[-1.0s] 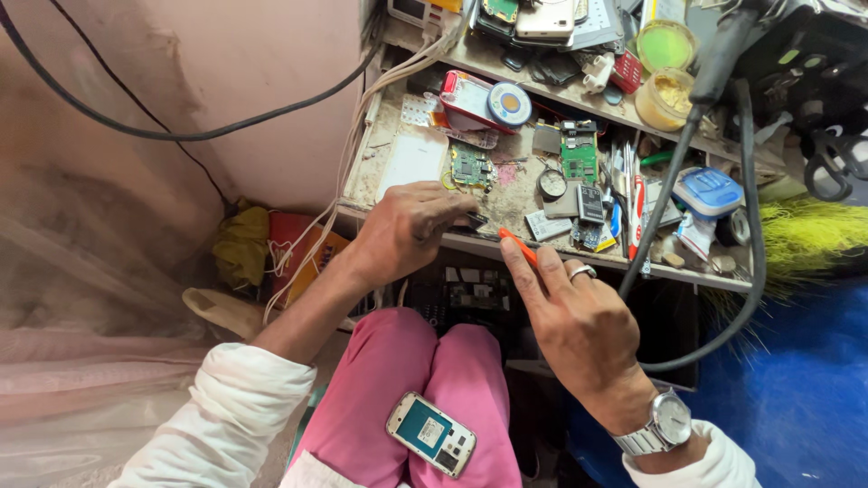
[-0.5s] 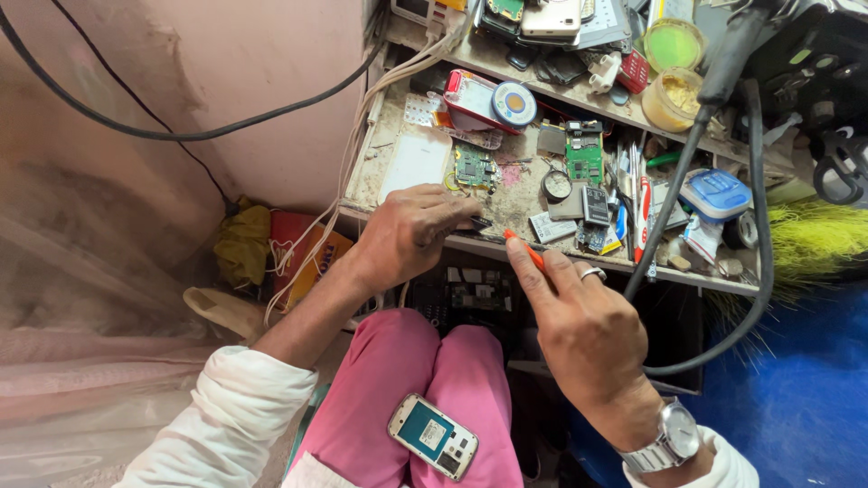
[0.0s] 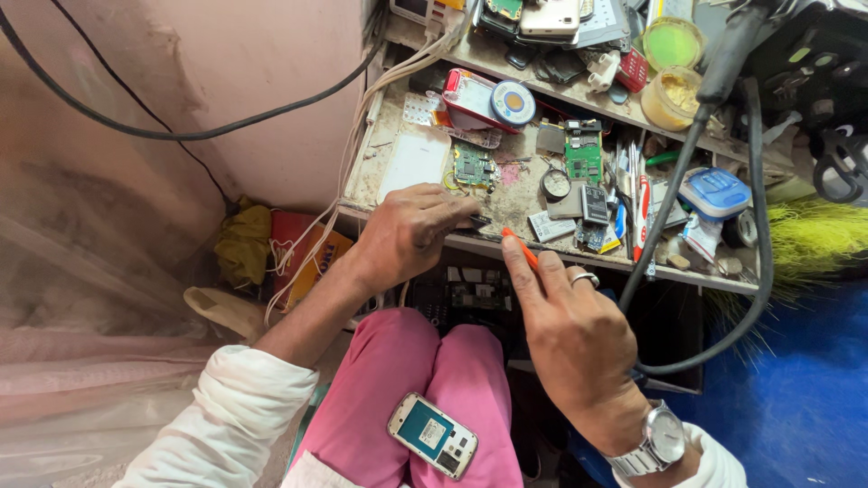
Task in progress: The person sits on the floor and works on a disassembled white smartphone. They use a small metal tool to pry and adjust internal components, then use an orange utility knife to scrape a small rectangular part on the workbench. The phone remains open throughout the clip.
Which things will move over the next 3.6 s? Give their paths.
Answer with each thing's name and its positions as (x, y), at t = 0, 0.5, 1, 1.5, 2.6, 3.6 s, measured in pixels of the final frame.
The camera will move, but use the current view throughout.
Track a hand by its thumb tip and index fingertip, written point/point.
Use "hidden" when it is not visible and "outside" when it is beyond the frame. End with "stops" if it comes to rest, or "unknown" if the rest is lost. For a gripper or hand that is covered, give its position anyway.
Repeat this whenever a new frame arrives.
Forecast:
orange utility knife: (528, 253) (577, 227) (554, 244) (546, 182) (525, 205) (525, 205)
small rectangular phone battery: (475, 222) (472, 226) (474, 230) (483, 224) (496, 335) outside
left hand: (441, 230)/(475, 204) (442, 229)/(473, 210) (442, 232)/(474, 216) (446, 233)/(475, 220) (484, 342)/(499, 323) outside/(481, 478)
right hand: (541, 286)/(512, 235) (600, 283)/(583, 231) (556, 283)/(563, 244) (543, 227)/(547, 192) (499, 343)/(521, 333) outside/(489, 481)

